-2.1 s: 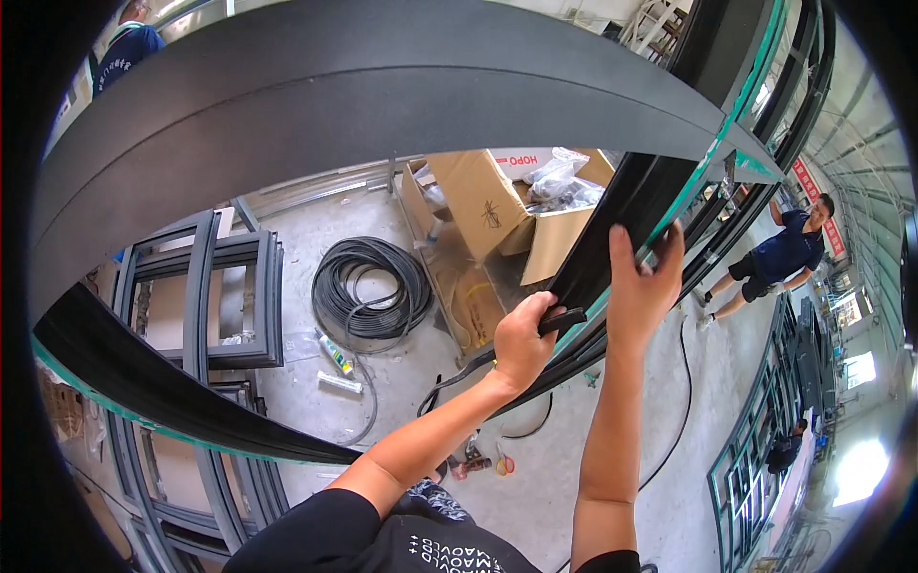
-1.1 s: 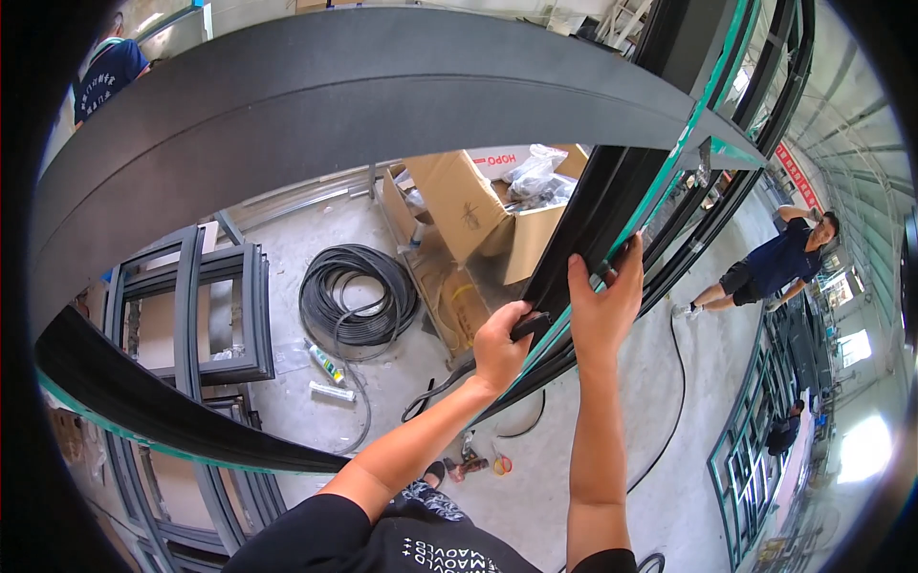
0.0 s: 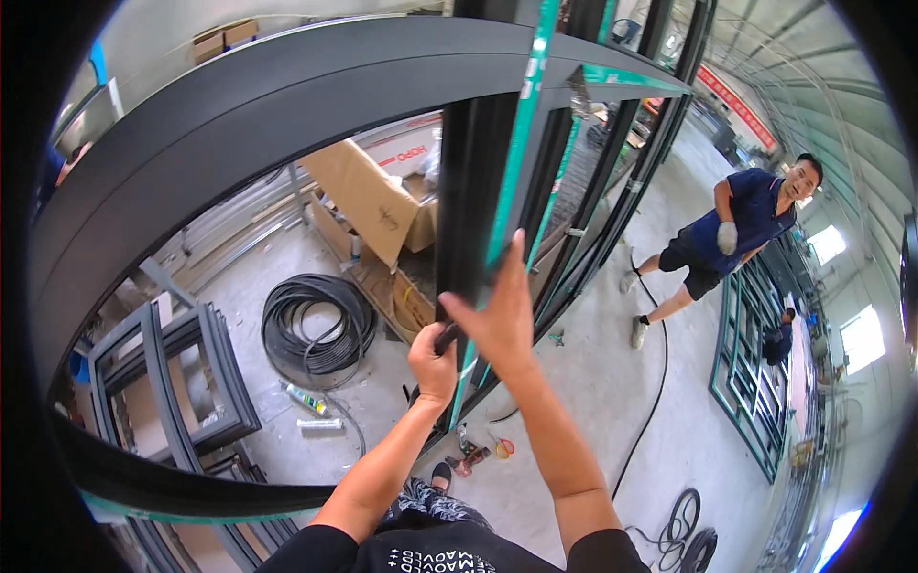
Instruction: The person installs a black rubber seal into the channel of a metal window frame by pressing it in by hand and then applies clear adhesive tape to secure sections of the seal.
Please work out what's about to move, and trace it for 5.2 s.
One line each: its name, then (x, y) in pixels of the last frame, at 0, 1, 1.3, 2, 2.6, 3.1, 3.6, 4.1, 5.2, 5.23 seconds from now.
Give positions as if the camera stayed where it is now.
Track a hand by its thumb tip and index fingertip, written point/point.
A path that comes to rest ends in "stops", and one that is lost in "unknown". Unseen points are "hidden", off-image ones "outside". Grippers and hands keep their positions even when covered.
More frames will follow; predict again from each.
black rubber seal strip: (446, 338) (408, 395) (408, 406) (411, 412) (407, 431) (388, 422) (370, 430) (354, 426) (408, 495) (404, 497)
left hand: (452, 334)/(446, 331) (458, 345)/(449, 327) (456, 362)/(449, 345) (453, 370)/(448, 359) (448, 388)/(437, 366) (396, 415)/(390, 398) (381, 419)/(377, 407) (370, 416)/(387, 412) (391, 532)/(389, 530) (388, 532)/(385, 530)
right hand: (451, 294)/(525, 232) (455, 275)/(523, 232) (453, 304)/(515, 265) (466, 304)/(510, 271) (451, 314)/(505, 283) (448, 331)/(499, 302) (447, 337)/(498, 313) (448, 348)/(496, 314) (433, 496)/(439, 496) (428, 497)/(432, 496)

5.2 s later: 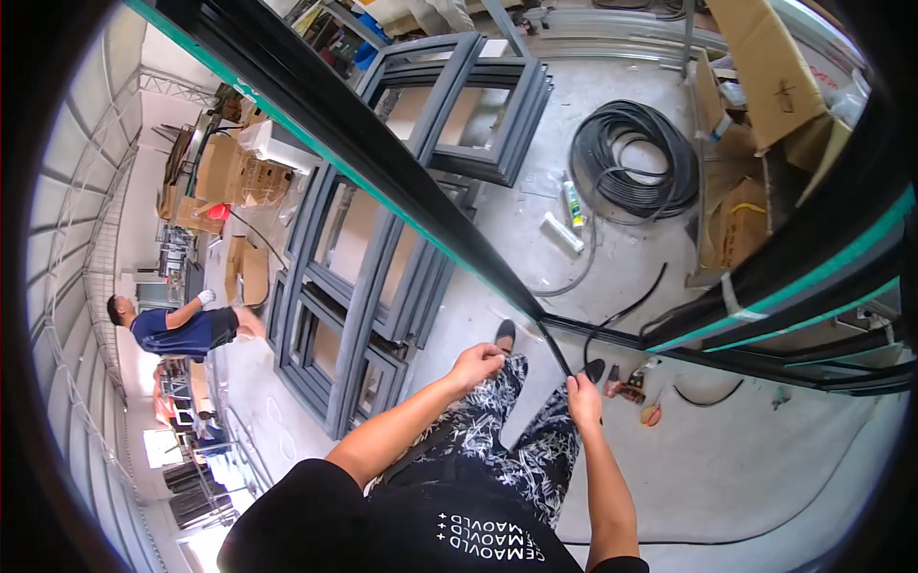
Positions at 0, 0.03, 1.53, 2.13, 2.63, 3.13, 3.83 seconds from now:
black rubber seal strip: (556, 352) (553, 349) (348, 186) (357, 152) (349, 197) (336, 185) (348, 174)
left hand: (503, 359)/(505, 356) (500, 356)/(502, 352) (232, 3)/(216, 11) (229, 3)/(211, 17) (235, 0)/(199, 22) (245, 1)/(193, 27) (229, 2)/(206, 22)
right hand: (571, 377)/(574, 383) (567, 373)/(570, 377) (335, 75)/(334, 100) (344, 63)/(342, 93) (337, 48)/(337, 70) (335, 52)/(333, 84) (340, 62)/(340, 89)

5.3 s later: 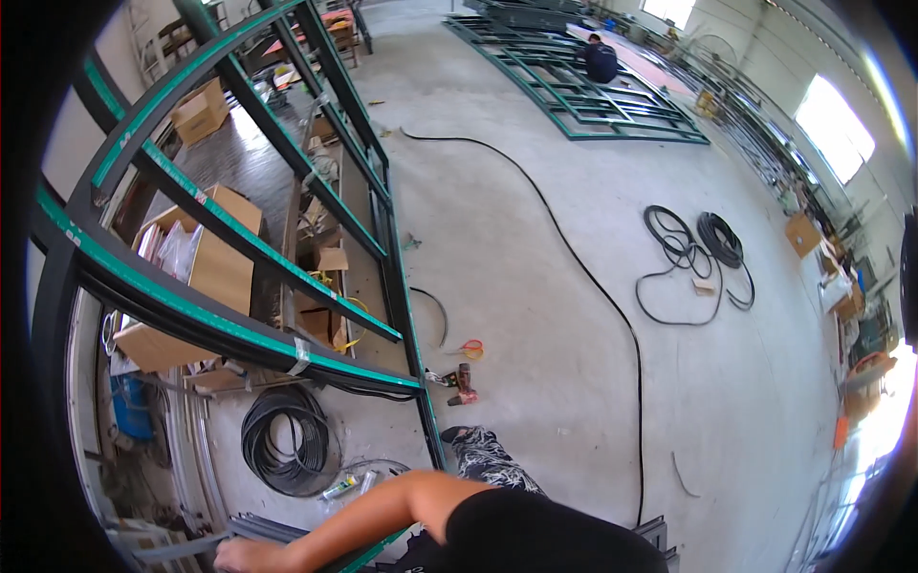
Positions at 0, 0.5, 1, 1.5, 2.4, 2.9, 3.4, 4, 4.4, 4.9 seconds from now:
right hand: outside/(224, 562) (643, 317)/(653, 315) (496, 391)/(495, 383) (263, 572)/(238, 565) outside outside outside outside outside outside

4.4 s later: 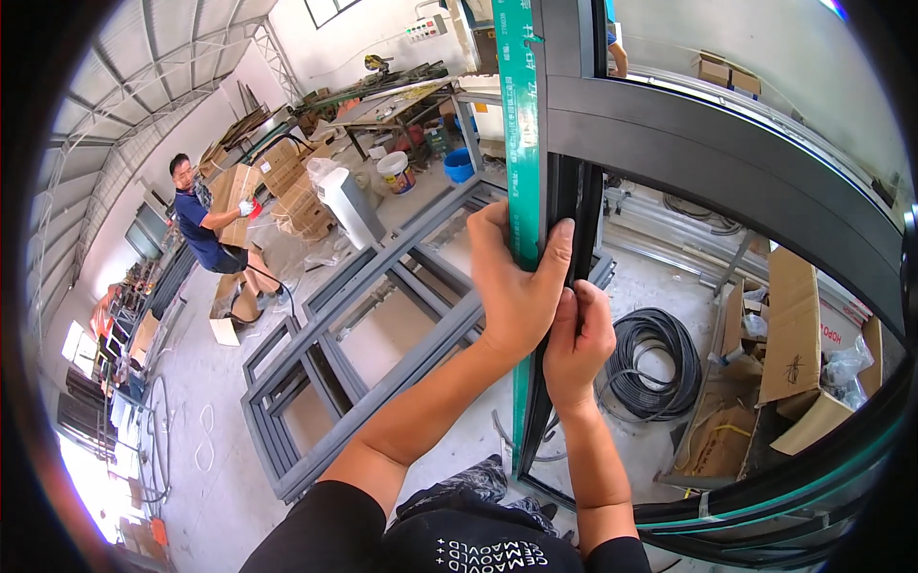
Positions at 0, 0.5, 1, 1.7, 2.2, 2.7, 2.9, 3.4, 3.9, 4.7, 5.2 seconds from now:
black rubber seal strip: (549, 337) (546, 370) (558, 361) (556, 351) (554, 359) (552, 373) (554, 377) (551, 370) (546, 364) (549, 336) (550, 392)
left hand: (564, 225)/(517, 211) (563, 259)/(525, 235) (558, 253)/(515, 227) (545, 289)/(508, 264) (538, 300)/(496, 263) (537, 309)/(494, 276) (534, 317)/(493, 283) (533, 337)/(494, 302) (527, 349)/(496, 323) (512, 318)/(494, 282) (550, 389)/(572, 376)
right hand: (565, 291)/(571, 283) (570, 287)/(571, 278) (542, 379)/(561, 351) (546, 371)/(555, 345) (541, 385)/(549, 360) (543, 399)/(550, 373) (543, 406)/(551, 378) (530, 402)/(542, 375) (529, 402)/(548, 378) (506, 359)/(562, 333) (507, 383)/(559, 374)

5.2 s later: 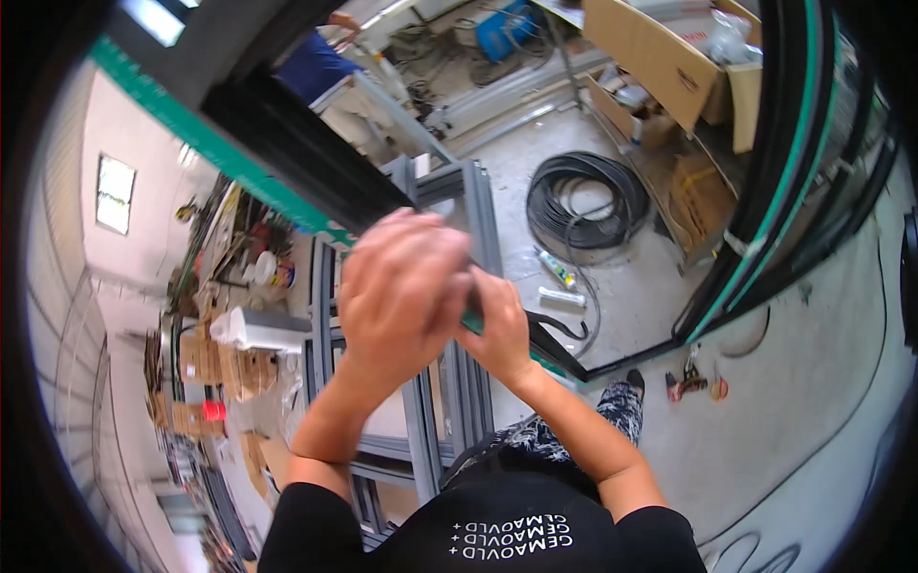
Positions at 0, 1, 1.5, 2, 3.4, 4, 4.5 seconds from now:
black rubber seal strip: (470, 286) (498, 303) (492, 302) (485, 291) (539, 333) (535, 327) (533, 323)
left hand: (444, 279)/(436, 245) (446, 301)/(472, 272) (458, 319)/(475, 303) (469, 316)/(482, 304) (506, 348)/(529, 331) (515, 335)/(528, 324) (512, 346)/(527, 334)
right hand: (447, 320)/(476, 268) (516, 349)/(525, 317) (497, 342)/(506, 314) (482, 329)/(499, 307) (523, 362)/(547, 343) (524, 354)/(546, 332) (520, 353)/(539, 337)

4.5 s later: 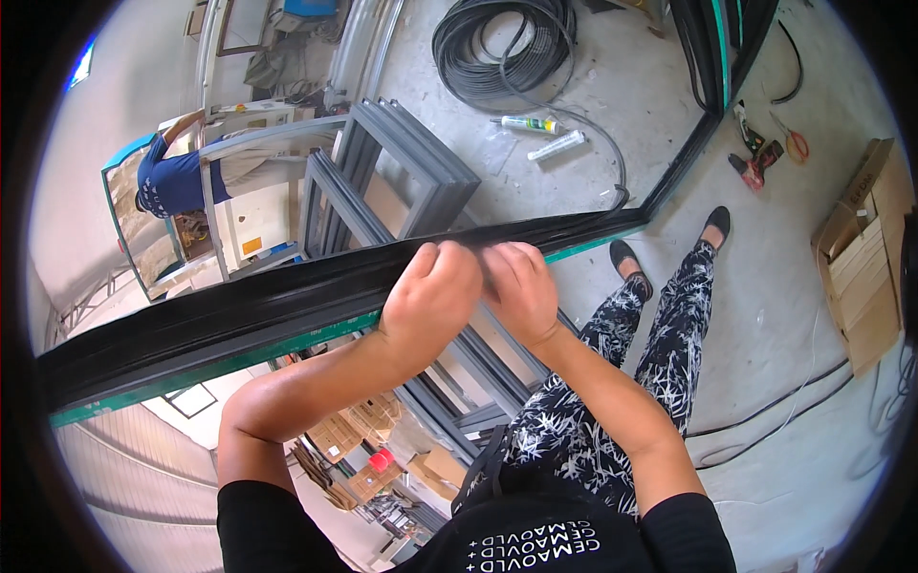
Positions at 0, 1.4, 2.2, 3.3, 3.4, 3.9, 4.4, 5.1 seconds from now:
black rubber seal strip: (466, 238) (390, 262) (436, 252) (504, 261) (506, 263) (513, 259) (518, 258) (522, 249)
left hand: (452, 294)/(461, 262) (421, 307)/(425, 282) (395, 313)/(395, 301) (544, 258)/(540, 242) (550, 257)/(549, 233) (559, 259)/(557, 232) (563, 259)/(560, 235) (556, 267)/(556, 251)
right hand: (492, 282)/(490, 250) (438, 291)/(439, 264) (476, 290)/(478, 252) (586, 223)/(596, 240) (581, 227)/(593, 245) (576, 235)/(570, 245) (576, 236)/(566, 248) (562, 239)/(558, 247)

